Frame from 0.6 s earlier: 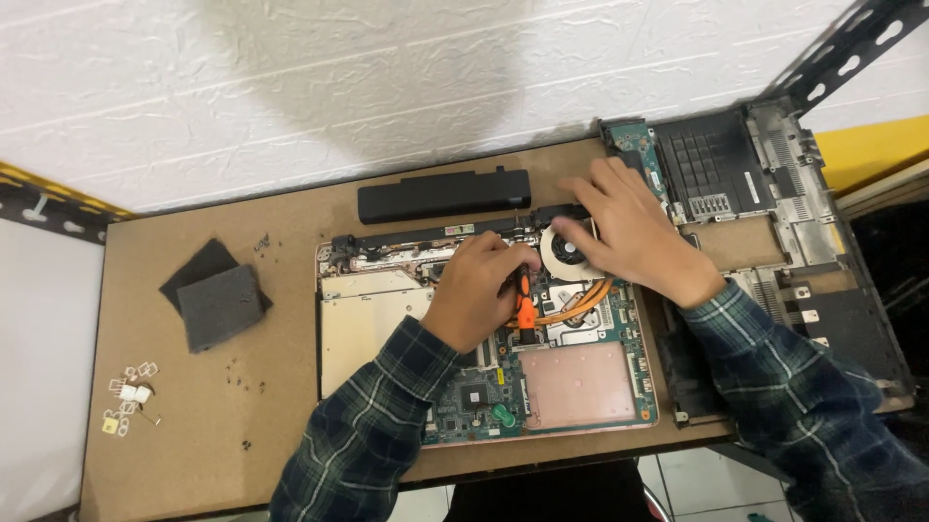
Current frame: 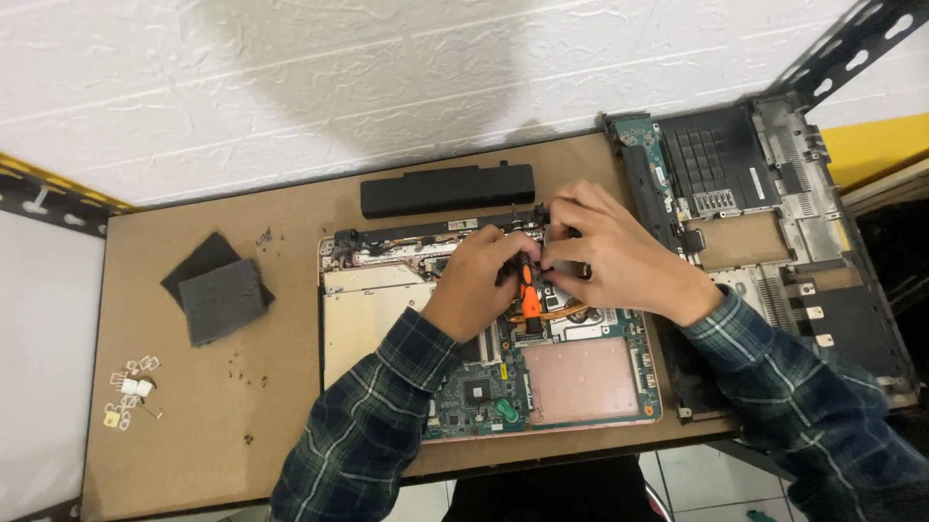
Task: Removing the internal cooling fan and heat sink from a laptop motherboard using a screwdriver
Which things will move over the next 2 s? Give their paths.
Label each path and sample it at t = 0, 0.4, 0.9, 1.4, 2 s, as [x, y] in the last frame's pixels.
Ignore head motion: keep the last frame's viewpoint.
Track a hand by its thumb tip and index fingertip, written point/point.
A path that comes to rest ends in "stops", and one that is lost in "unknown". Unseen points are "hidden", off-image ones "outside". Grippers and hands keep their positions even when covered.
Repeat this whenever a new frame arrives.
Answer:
orange and black screwdriver: [530, 297] [530, 286] [509, 270] [506, 271] [507, 285]
right hand: [551, 275]/[549, 269] [544, 272]/[552, 271] [544, 270]/[544, 270] [544, 266]/[544, 267] [578, 272]/[576, 272]

